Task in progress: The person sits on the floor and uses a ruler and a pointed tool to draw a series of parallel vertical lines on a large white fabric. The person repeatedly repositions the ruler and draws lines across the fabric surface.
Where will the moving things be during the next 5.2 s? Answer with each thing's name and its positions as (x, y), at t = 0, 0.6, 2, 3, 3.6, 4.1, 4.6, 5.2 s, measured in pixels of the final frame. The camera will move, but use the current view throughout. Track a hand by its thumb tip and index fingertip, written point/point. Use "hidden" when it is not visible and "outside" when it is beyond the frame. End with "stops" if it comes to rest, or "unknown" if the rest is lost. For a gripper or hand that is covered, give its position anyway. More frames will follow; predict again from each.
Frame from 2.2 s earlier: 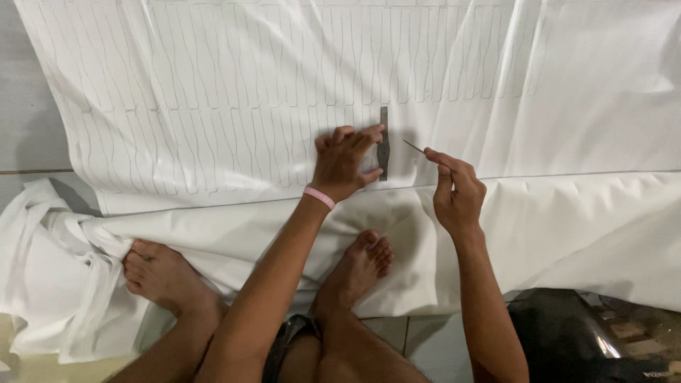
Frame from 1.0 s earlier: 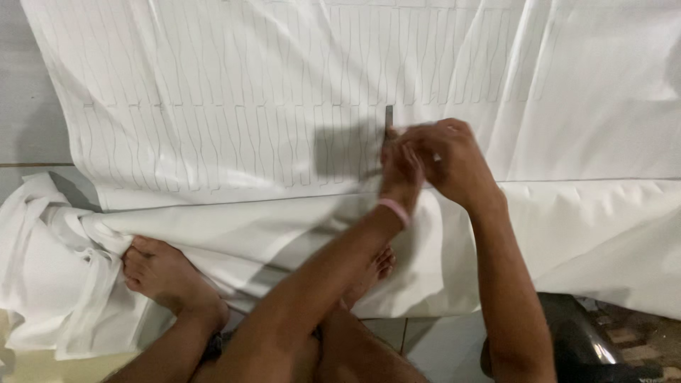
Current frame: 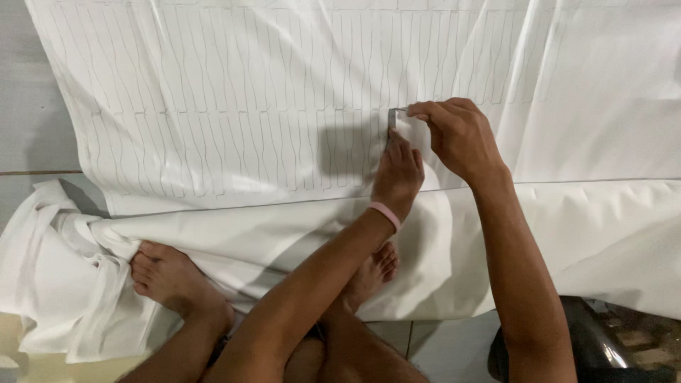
dark gray ruler template: (389, 137) (392, 147) (407, 147) (405, 143) (403, 143) (408, 147) stops
thin pointed marking tool: (404, 109) (396, 189) (433, 152) hidden (415, 112) (415, 151) (414, 186) (416, 160)
left hand: (403, 162)/(401, 143) (385, 173)/(386, 149) (395, 179)/(398, 133) (384, 172)/(388, 151) (408, 170)/(412, 148) (393, 170)/(396, 149) (395, 172)/(394, 151) (397, 172)/(389, 165)
right hand: (427, 114)/(414, 110) (418, 204)/(406, 192) (460, 161)/(451, 155) (412, 175)/(404, 171) (432, 117)/(426, 112) (433, 150)/(421, 138) (435, 193)/(424, 185) (440, 169)/(425, 158)

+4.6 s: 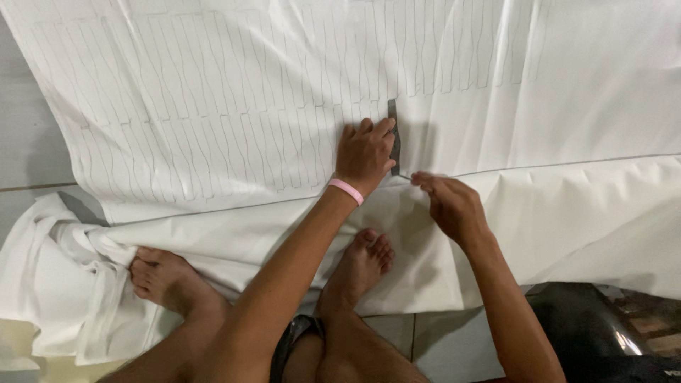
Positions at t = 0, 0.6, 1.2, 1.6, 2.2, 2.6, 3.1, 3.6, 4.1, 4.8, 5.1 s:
dark gray ruler template: (396, 139) (396, 139) (421, 137) (418, 140) (418, 140) (411, 139) (411, 138) (410, 137) (406, 120) (405, 132) (406, 135)
thin pointed marking tool: (409, 178) (409, 151) hidden hidden hidden hidden hidden hidden hidden hidden (408, 92)
left hand: (390, 164)/(387, 144) (392, 165)/(383, 158) (420, 166)/(423, 150) (487, 250)/(491, 244) (333, 116)/(329, 111) (370, 139)/(363, 124) (396, 169)/(394, 122) (399, 171)/(398, 119) (403, 148)/(406, 120) (398, 162)/(411, 129) (403, 159)/(414, 128)
right hand: (431, 184)/(418, 176) (434, 159)/(417, 148) (451, 373)/(432, 382) unknown

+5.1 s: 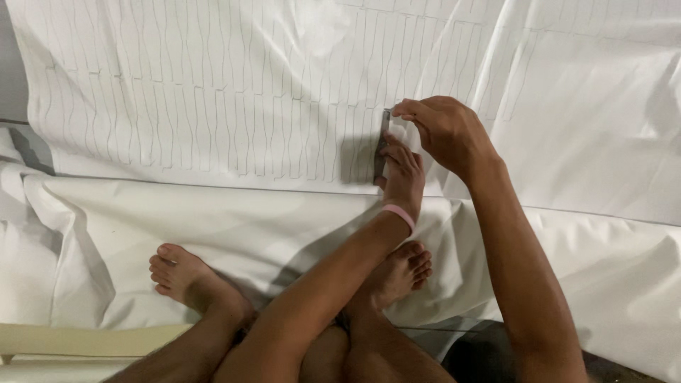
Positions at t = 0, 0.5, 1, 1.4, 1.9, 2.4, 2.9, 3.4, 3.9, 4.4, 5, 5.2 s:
dark gray ruler template: (380, 148) (382, 150) (382, 150) (382, 151) (398, 151) (399, 151) (401, 128) (398, 143) (396, 145) (400, 151) stops
thin pointed marking tool: (392, 109) (390, 168) (391, 177) (390, 157) (424, 153) (426, 150) (429, 128) (419, 120) (410, 113) (394, 196) (402, 164) (403, 160)
left hand: (379, 174)/(395, 146) (372, 174)/(372, 151) (374, 178)/(382, 137) (373, 179)/(380, 135) (389, 181)/(395, 137) (387, 183)/(392, 142) (392, 164)/(400, 142) (391, 174)/(408, 148) (406, 169)/(407, 150) (385, 179)/(386, 158) (387, 182)/(390, 149) (386, 182)/(391, 148)
right hand: (409, 114)/(399, 112) (407, 182)/(388, 168) (411, 189)/(400, 177) (410, 168)/(398, 156) (452, 167)/(440, 155) (453, 165)/(440, 152) (445, 143)/(435, 133) (406, 162)/(396, 159) (430, 121)/(419, 116) (411, 211)/(400, 203) (420, 174)/(409, 162) (423, 173)/(412, 159)

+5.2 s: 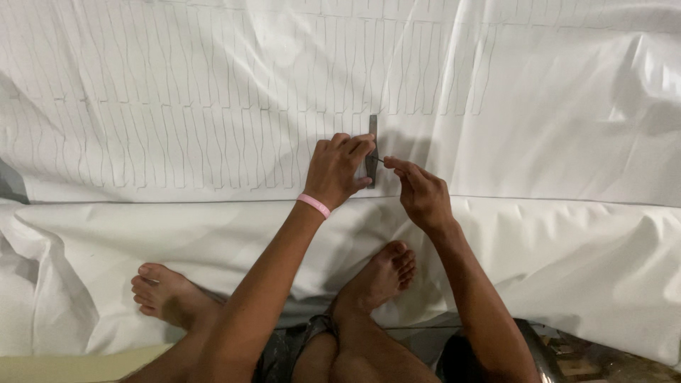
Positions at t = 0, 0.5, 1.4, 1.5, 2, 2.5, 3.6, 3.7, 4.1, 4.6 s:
dark gray ruler template: (372, 154) (387, 155) (388, 149) (388, 149) (386, 149) (388, 155) (399, 156) (399, 156) (400, 156) (398, 149)
thin pointed marking tool: (382, 161) (412, 158) (403, 134) (403, 131) (397, 116) (391, 198) (428, 147) (428, 148) (430, 151) (423, 137)
left hand: (368, 184)/(370, 150) (383, 187)/(384, 153) (389, 179)/(400, 154) (385, 180)/(397, 152) (398, 173)/(400, 150) (379, 181)/(379, 166) (395, 188)/(403, 145) (396, 188)/(404, 145) (397, 187)/(404, 142) (410, 178)/(418, 157)
right hand: (403, 172)/(391, 159) (437, 168)/(426, 160) (393, 187)/(384, 185) (400, 186)/(391, 183) (416, 120)/(409, 118) (413, 215)/(398, 203) (455, 159)/(443, 152) (455, 160)/(444, 152) (458, 165)/(447, 155) (415, 176)/(404, 176)

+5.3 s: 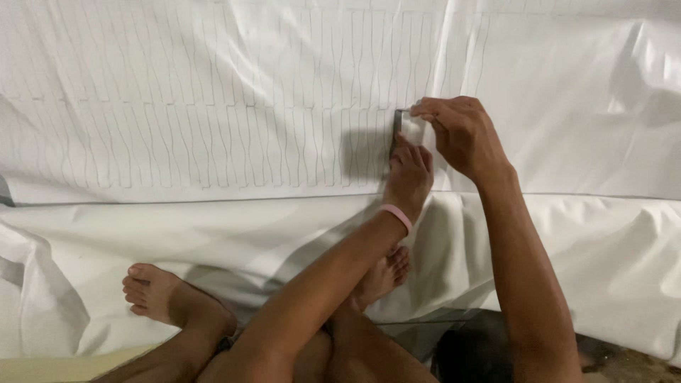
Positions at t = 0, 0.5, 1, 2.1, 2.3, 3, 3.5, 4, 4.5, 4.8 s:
dark gray ruler template: (395, 143) (397, 150) (394, 150) (410, 151) (409, 150) (410, 142) (411, 148) (412, 138) (411, 150) (410, 149)
thin pointed marking tool: (406, 110) (401, 196) (407, 162) (440, 159) (440, 156) hidden hidden (425, 118) (418, 190) (419, 162)
left hand: (411, 166)/(412, 141) (391, 177)/(393, 144) (393, 177)/(398, 129) (404, 181)/(407, 136) (404, 181)/(408, 137) (410, 169)/(421, 145) (407, 170)/(425, 149) (408, 171)/(411, 151) (403, 176)/(405, 147) (404, 175)/(403, 146)
right hand: (427, 114)/(419, 114) (420, 209)/(407, 197) (432, 178)/(417, 165) (466, 170)/(457, 163) (466, 167)/(457, 159) (416, 176)/(407, 176) (432, 126)/(419, 122) (444, 140)/(431, 130) (437, 200)/(428, 192) (446, 179)/(429, 164)

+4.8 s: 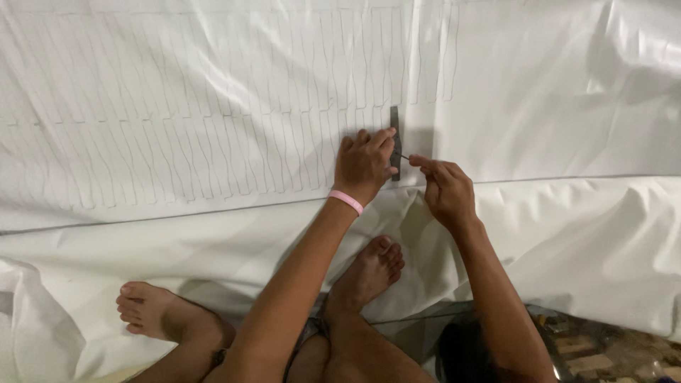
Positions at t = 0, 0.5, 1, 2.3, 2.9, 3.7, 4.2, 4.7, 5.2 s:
dark gray ruler template: (396, 145) (407, 136) (396, 143) (396, 143) (396, 143) (396, 143) (396, 143) (396, 143) (418, 144)
thin pointed marking tool: (406, 157) (458, 161) hidden hidden hidden hidden hidden hidden hidden
left hand: (393, 172)/(390, 142) (407, 154)/(403, 145) (59, 181)/(43, 149) (191, 196)/(209, 184) (247, 199)/(269, 182) (293, 199)/(318, 179) (284, 203)/(308, 183) (285, 196)/(300, 180) (198, 184)/(250, 156)
right hand: (434, 172)/(416, 159) (465, 174)/(459, 163) (400, 196)/(401, 192) (406, 213)/(408, 207) (394, 220)/(400, 214) (370, 212)/(368, 196) (376, 196)/(377, 179) (413, 184)/(417, 165) (412, 168)/(415, 135)

